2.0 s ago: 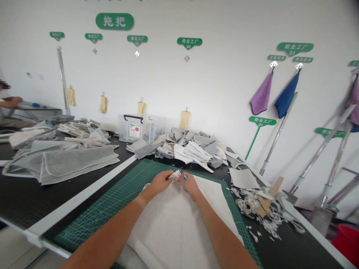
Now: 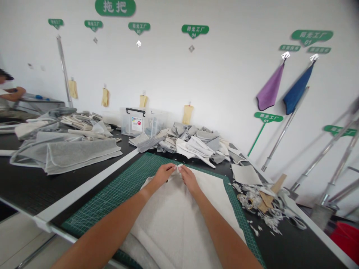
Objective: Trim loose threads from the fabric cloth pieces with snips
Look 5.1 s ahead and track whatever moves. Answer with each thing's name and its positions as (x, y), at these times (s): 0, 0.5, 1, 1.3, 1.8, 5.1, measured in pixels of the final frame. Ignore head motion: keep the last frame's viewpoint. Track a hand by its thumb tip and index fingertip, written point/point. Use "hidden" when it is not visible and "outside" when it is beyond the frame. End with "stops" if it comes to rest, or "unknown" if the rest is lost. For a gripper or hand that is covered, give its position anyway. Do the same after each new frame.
white fabric piece: (173, 220) (174, 220) (172, 221) (172, 222) (172, 222) (184, 215)
blue thread snips: (180, 168) (179, 169) (180, 170) (181, 171) (180, 171) (223, 182)
left hand: (176, 168)/(178, 169) (176, 169)/(177, 171) (176, 168)/(177, 170) (176, 169)/(177, 170) (176, 169)/(177, 171) (154, 160)/(156, 157)
right hand: (181, 168)/(178, 172) (180, 169)/(178, 173) (179, 169)/(177, 172) (178, 169)/(175, 171) (178, 169)/(176, 173) (215, 180)/(221, 186)

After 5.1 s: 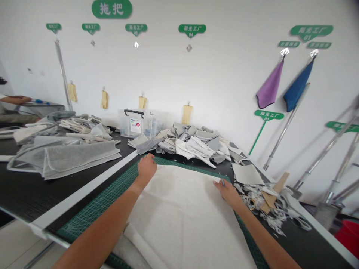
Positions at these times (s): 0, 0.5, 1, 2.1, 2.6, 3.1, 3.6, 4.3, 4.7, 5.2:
white fabric piece: (184, 218) (186, 223) (188, 230) stops
blue thread snips: (223, 182) (229, 182) hidden (230, 182) (228, 184) (228, 183) (228, 183) (230, 181) (228, 183) (225, 182)
left hand: (153, 162)/(154, 159) (204, 177)/(203, 173) (209, 183)/(209, 182) (215, 183)/(212, 187) (215, 187)/(212, 186) (213, 187)/(214, 184) (214, 184)/(215, 183) (214, 181)/(216, 181) (215, 183)/(214, 185) (213, 182)/(214, 181)
right hand: (215, 180)/(221, 187) (227, 188)/(228, 189) unknown

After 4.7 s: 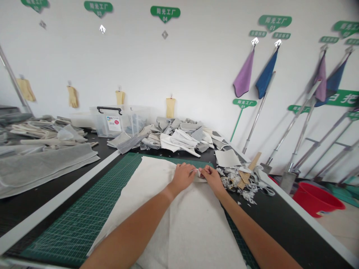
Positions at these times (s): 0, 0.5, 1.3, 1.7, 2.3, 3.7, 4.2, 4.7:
right hand: (201, 168)/(208, 175) (203, 167)/(202, 172) (201, 169)/(199, 167) (199, 171)/(199, 170) (201, 169)/(200, 171) (207, 168)/(204, 174) (214, 165)/(211, 172) (213, 166)/(210, 170)

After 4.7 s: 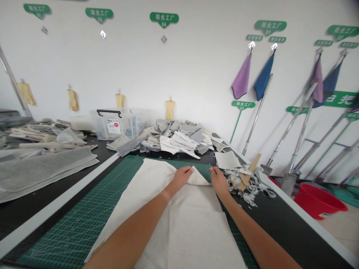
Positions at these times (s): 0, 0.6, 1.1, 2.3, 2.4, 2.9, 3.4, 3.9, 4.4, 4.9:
blue thread snips: (214, 170) (203, 172) (207, 171) (204, 171) (205, 171) (204, 173) (202, 173) (200, 173) stops
right hand: (212, 168)/(209, 172) (198, 171)/(198, 173) (201, 172)/(200, 174) stops

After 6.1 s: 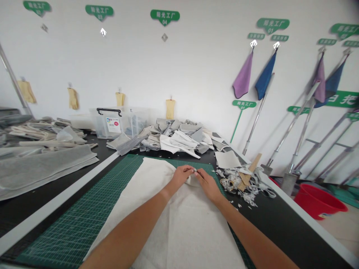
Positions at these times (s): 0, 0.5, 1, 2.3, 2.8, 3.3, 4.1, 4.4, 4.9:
blue thread snips: (199, 173) (199, 174) (198, 174) (199, 173) (200, 173) (200, 172) (202, 173) (203, 172) (205, 169)

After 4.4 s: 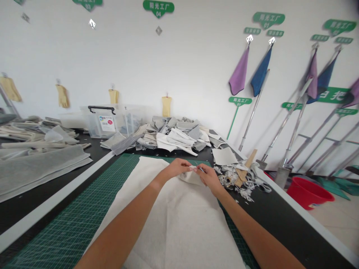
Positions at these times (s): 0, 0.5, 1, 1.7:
white fabric piece: (169, 215) (169, 211) (169, 209) (168, 205)
left hand: (194, 169)/(192, 168) (194, 164)/(194, 167) (194, 165)/(190, 164) (187, 155)/(186, 155)

